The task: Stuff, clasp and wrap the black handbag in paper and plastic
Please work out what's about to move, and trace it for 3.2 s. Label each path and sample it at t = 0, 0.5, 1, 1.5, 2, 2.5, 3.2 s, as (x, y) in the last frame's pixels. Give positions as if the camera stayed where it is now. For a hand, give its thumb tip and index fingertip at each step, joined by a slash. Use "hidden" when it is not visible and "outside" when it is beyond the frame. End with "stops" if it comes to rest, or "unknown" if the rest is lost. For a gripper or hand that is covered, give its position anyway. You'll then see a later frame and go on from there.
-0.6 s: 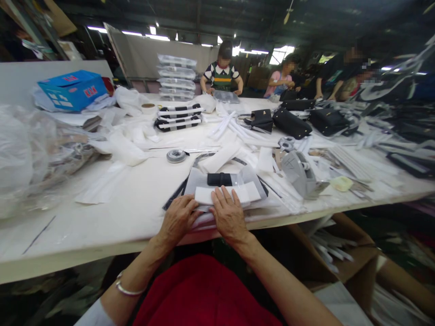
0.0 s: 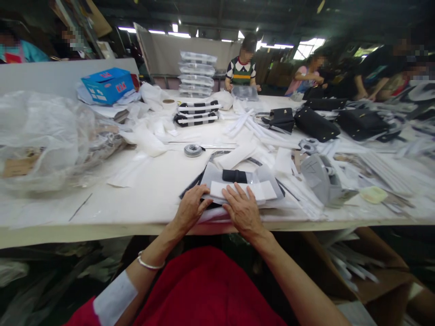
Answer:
left hand: (212, 201)/(210, 193) (213, 206)/(218, 198) (211, 202)/(219, 196) (212, 200)/(220, 196) (211, 205)/(221, 199) (215, 200)/(221, 193) (221, 197)/(228, 189)
right hand: (225, 204)/(222, 190) (224, 206)/(223, 190) (226, 204)/(222, 192) (233, 204)/(223, 192) (231, 202)/(223, 193) (221, 207)/(223, 189) (228, 199)/(226, 187)

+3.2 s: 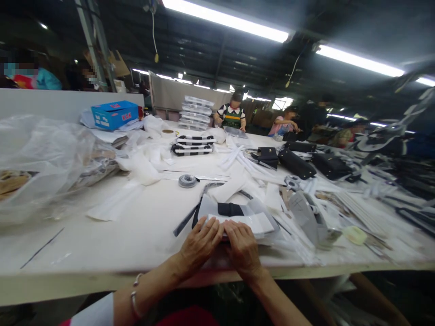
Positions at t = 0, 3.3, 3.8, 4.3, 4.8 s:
black handbag with paper wrapping: (235, 218) (222, 217) stops
white foam padding strip: (241, 224) (228, 224) (224, 225) stops
strip of clear tape: hidden hidden (247, 233) (216, 242) (211, 237)
left hand: (216, 236)/(224, 227) (197, 238)/(209, 231) (200, 236)/(209, 230) (200, 237)/(209, 224) (201, 239)/(211, 231)

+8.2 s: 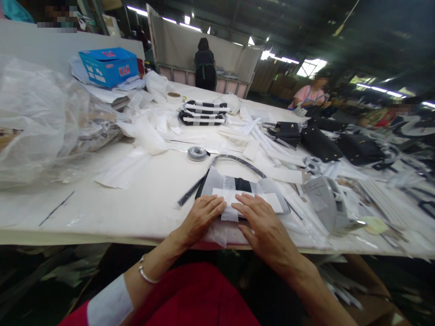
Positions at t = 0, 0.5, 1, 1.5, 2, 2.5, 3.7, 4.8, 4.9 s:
strip of clear tape: (230, 201) (229, 197) (229, 204) (229, 199) (229, 196) (229, 196) (227, 196) (226, 191) (226, 191)
left hand: (219, 214)/(227, 205) (218, 214)/(227, 205) (218, 215)/(228, 207) (217, 214)/(228, 205) (218, 215)/(228, 206) (219, 216)/(226, 210) (225, 210)/(223, 211) (223, 202)/(220, 208) (222, 201)/(220, 208)
right hand: (242, 221)/(231, 207) (233, 217)/(223, 209) (224, 242)/(215, 234) (221, 244)/(213, 246) (235, 224)/(227, 224) (233, 212)/(227, 212) (233, 231)/(228, 238) (227, 196)/(228, 201) (228, 196)/(228, 200)

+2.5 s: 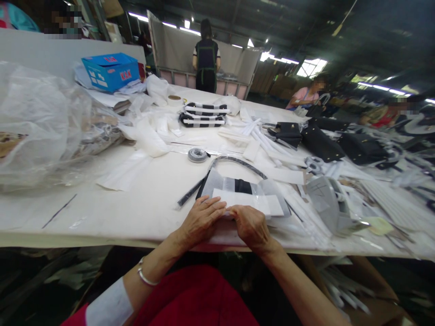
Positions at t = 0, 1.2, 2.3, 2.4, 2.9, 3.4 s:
white foam padding strip: (247, 203) (247, 203) (252, 203) (253, 202) (257, 203) (260, 204)
left hand: (219, 218)/(226, 212) (225, 212)/(224, 213) (223, 204)/(220, 210) (222, 203)/(220, 210) (224, 204)/(224, 205) (227, 218)/(235, 208)
right hand: (233, 214)/(228, 214) (233, 233)/(228, 241) (227, 198)/(228, 203) (228, 198)/(228, 202) (228, 200)/(230, 203) (232, 195)/(233, 196)

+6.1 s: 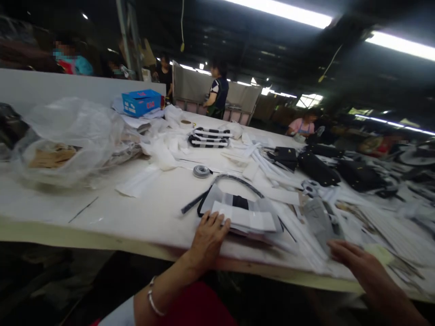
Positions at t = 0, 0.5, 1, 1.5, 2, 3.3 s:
black handbag with paper wrapping: (239, 213) (239, 213) (239, 213) (239, 213) (239, 213) (222, 215)
white foam padding strip: (243, 217) (243, 217) (243, 217) (243, 217) (243, 217) (221, 220)
strip of clear tape: (226, 210) (226, 210) (226, 210) (226, 210) (226, 210) (210, 214)
left hand: (222, 231)/(231, 221) (224, 231)/(231, 221) (224, 232)/(231, 220) (224, 230)/(230, 219) (222, 229)/(230, 220) (205, 201)/(209, 196)
right hand: (331, 244)/(332, 248) (235, 217)/(238, 219) (227, 216)/(227, 215) (224, 217)/(225, 204) (260, 194)/(261, 187) (237, 219)/(237, 206)

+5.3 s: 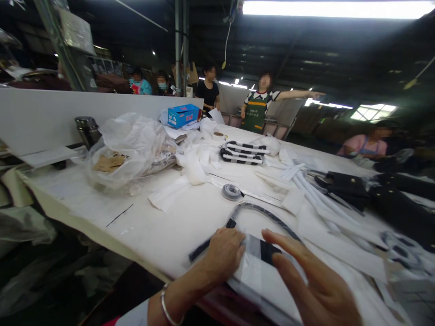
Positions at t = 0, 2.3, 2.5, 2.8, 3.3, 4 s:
black handbag with paper wrapping: (262, 267) (275, 272) stops
white foam padding strip: (262, 279) (287, 291) stops
right hand: (267, 259)/(264, 232) (242, 252)/(245, 236) (244, 253)/(245, 238) (246, 253)/(244, 239) stops

